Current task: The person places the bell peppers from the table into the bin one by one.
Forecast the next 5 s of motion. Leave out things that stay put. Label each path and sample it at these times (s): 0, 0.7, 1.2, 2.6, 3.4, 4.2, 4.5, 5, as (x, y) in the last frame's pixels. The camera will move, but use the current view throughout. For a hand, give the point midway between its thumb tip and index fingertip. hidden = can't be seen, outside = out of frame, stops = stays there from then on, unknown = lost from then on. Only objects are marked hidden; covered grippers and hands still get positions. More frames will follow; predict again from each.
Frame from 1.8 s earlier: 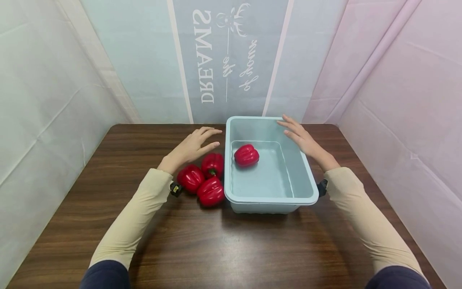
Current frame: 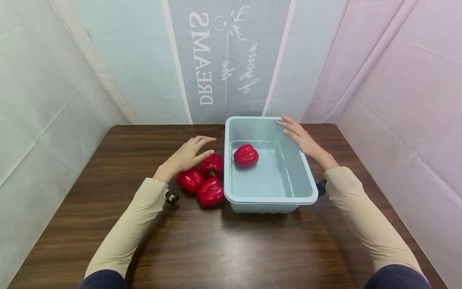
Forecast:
left hand: (217, 146) (213, 149) (212, 153) (211, 169) (208, 175) (207, 180) (206, 181) (204, 185)

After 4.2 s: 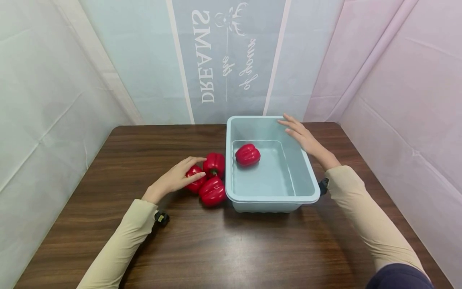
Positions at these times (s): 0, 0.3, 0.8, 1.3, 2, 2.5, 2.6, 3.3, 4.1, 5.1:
red bell pepper: (194, 180) (194, 180) (194, 179) (193, 179) (193, 178) (193, 178) (193, 178) (191, 175) (194, 171) (195, 166)
left hand: (207, 169) (206, 171) (204, 175) (203, 175) (202, 173) (201, 174) (201, 174) (197, 173) (201, 167) (203, 159)

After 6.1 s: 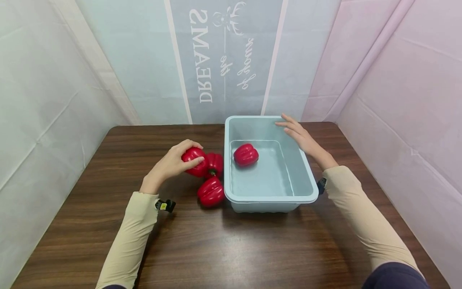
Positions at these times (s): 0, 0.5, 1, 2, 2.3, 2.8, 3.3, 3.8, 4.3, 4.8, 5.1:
red bell pepper: (195, 162) (195, 160) (195, 158) (195, 148) (196, 147) (197, 147) (199, 146) (200, 143) (201, 139) (204, 138) (204, 137)
left hand: (204, 155) (204, 154) (204, 150) (204, 142) (205, 141) (206, 140) (207, 139) (209, 136) (211, 133) (212, 132) (214, 131)

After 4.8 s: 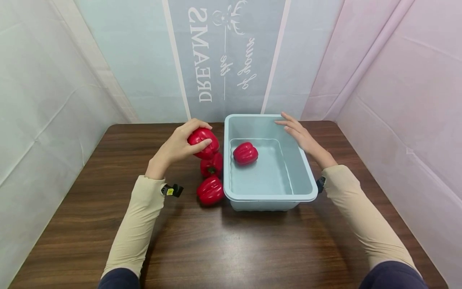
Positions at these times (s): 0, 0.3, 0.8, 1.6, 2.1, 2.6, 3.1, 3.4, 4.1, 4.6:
red bell pepper: (204, 143) (204, 142) (207, 141) (210, 144) (213, 141) (215, 137) (218, 137) (220, 139) (225, 139) (229, 139)
left hand: (212, 137) (214, 136) (216, 135) (220, 137) (222, 134) (225, 130) (227, 131) (228, 133) (235, 133) (239, 133)

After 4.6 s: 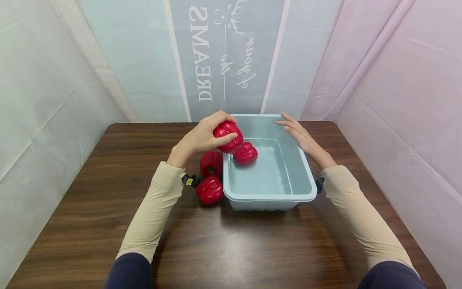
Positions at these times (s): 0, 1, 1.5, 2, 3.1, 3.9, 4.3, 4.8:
red bell pepper: (228, 136) (233, 140) (237, 141) (241, 145) (249, 146) (251, 152) stops
left hand: (238, 131) (244, 134) (248, 136) (253, 140) (260, 143) (264, 149) (266, 151) (268, 152)

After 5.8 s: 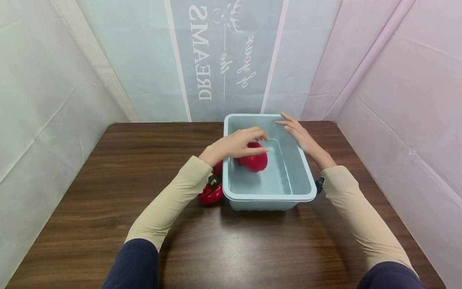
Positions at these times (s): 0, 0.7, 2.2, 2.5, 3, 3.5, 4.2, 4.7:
red bell pepper: (255, 158) (264, 180) stops
left hand: (270, 148) (264, 142) (256, 140) (254, 141) (251, 142) (248, 141) (244, 140) (239, 139)

